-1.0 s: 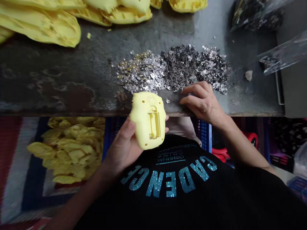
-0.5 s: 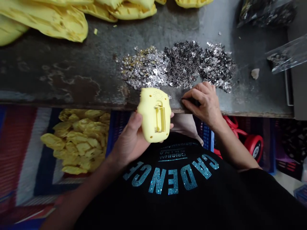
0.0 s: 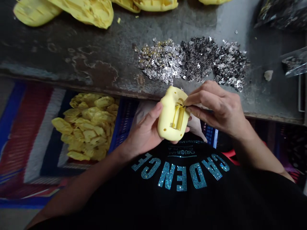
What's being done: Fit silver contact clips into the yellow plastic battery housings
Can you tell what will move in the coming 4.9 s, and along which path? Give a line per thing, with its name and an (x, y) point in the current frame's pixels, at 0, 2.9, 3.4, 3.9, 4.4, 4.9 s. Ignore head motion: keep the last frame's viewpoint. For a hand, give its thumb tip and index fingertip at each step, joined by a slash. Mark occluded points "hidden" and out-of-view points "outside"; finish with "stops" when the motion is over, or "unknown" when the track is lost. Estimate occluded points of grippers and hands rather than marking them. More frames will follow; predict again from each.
yellow plastic battery housing: hidden outside (175, 134) (174, 126) (176, 114) (171, 107)
left hand: (162, 99)/(182, 101) (130, 73)/(130, 55) (173, 143)/(169, 141) (167, 121)/(179, 121) (167, 105)/(186, 108) (158, 92)/(182, 100)
right hand: (186, 110)/(184, 108) (162, 43)/(170, 50) (214, 86)/(212, 80) (217, 94)/(215, 94) (204, 86)/(197, 82) (204, 96)/(204, 96)

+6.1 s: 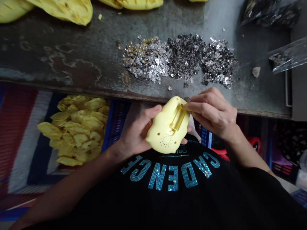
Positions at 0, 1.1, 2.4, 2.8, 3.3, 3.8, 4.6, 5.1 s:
yellow plastic battery housing: (169, 125) (167, 127) (174, 138) (172, 139) (180, 137) (179, 136) (180, 135) (177, 121)
silver contact clip: (183, 106) (183, 107) hidden (187, 122) hidden hidden (197, 118) (192, 103)
left hand: (165, 105)/(185, 113) (159, 106)/(185, 113) (167, 122)/(185, 114) (166, 122)/(189, 116) (175, 138)/(176, 104) (175, 136)/(177, 106) (171, 120)/(188, 114) (173, 116)/(178, 98)
right hand: (190, 111)/(180, 108) (190, 115)/(185, 109) (195, 125)/(184, 120) (197, 130)/(191, 127) (196, 119)/(196, 122) (189, 121)/(190, 119) (196, 120)/(200, 118) (193, 109)/(197, 105)

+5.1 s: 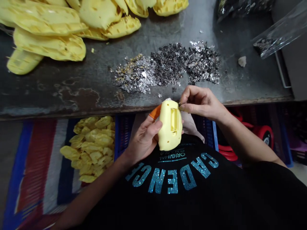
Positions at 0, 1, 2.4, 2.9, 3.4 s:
yellow plastic battery housing: (170, 125) (165, 122) (167, 133) stops
silver contact clip: (179, 105) (184, 96) (176, 111) (176, 113) hidden
left hand: (163, 120)/(168, 103) (152, 110)/(173, 107) (156, 117)/(178, 113) (160, 118)/(181, 113) (157, 118)/(178, 113)
right hand: (180, 111)/(185, 106) (188, 97)/(186, 97) (183, 116)/(175, 117) (184, 118)/(174, 117) (183, 120)/(173, 118)

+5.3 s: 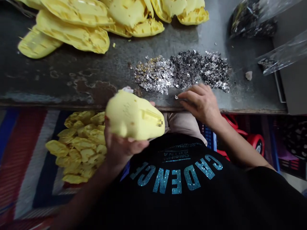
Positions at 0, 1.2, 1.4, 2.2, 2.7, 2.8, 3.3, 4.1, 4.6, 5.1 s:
yellow plastic battery housing: (135, 118) (178, 130) (181, 132) (180, 131) (183, 136) (184, 137) (182, 135) (182, 127) (175, 122) (165, 118)
silver contact clip: (177, 97) (184, 120) (183, 122) hidden hidden hidden hidden hidden hidden hidden
left hand: (141, 137)/(125, 100) (168, 114)/(185, 116) (173, 117)/(187, 116) (173, 116)/(185, 112) (176, 122)/(190, 119) (177, 123)/(191, 121) (176, 123)/(191, 123) (179, 134)/(181, 116) (167, 130)/(170, 120) (151, 108)/(166, 101)
right hand: (176, 104)/(176, 103) (186, 120)/(191, 124) (183, 121)/(188, 123) (182, 127)/(178, 109) (189, 130)/(179, 115) (190, 133)/(179, 118) (190, 123)/(186, 112) (185, 126)/(185, 108) (177, 124)/(177, 104) (194, 97)/(191, 95)

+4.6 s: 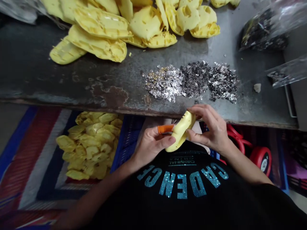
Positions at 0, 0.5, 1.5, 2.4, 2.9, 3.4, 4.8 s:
yellow plastic battery housing: (181, 131) (171, 126) (174, 124) (180, 138) (183, 140) (184, 143) (189, 142)
silver contact clip: hidden (197, 101) (196, 109) (188, 131) (192, 136) (192, 136) hidden
left hand: (173, 139)/(175, 128) (159, 117)/(173, 109) (161, 109)/(182, 113) (171, 118)/(188, 118) (176, 122)/(193, 121) (182, 128)/(194, 122) (185, 132)/(193, 122)
right hand: (183, 133)/(184, 114) (200, 106)/(197, 103) (200, 109)/(198, 107) (195, 137)/(189, 133) (199, 141)/(195, 140) (201, 142)/(194, 139) (202, 136)/(202, 139)

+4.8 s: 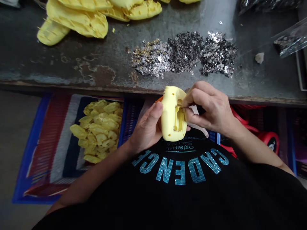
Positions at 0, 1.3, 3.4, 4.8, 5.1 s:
yellow plastic battery housing: (78, 19) (78, 19) outside (169, 125) hidden
left hand: (164, 99)/(180, 95) (160, 93)/(182, 99) (69, 113)/(69, 109) (164, 128)/(168, 124) unknown
right hand: (186, 106)/(186, 110) (189, 111)/(179, 108) (78, 13)/(94, 20) (206, 82)/(203, 83) (203, 86)/(201, 87)

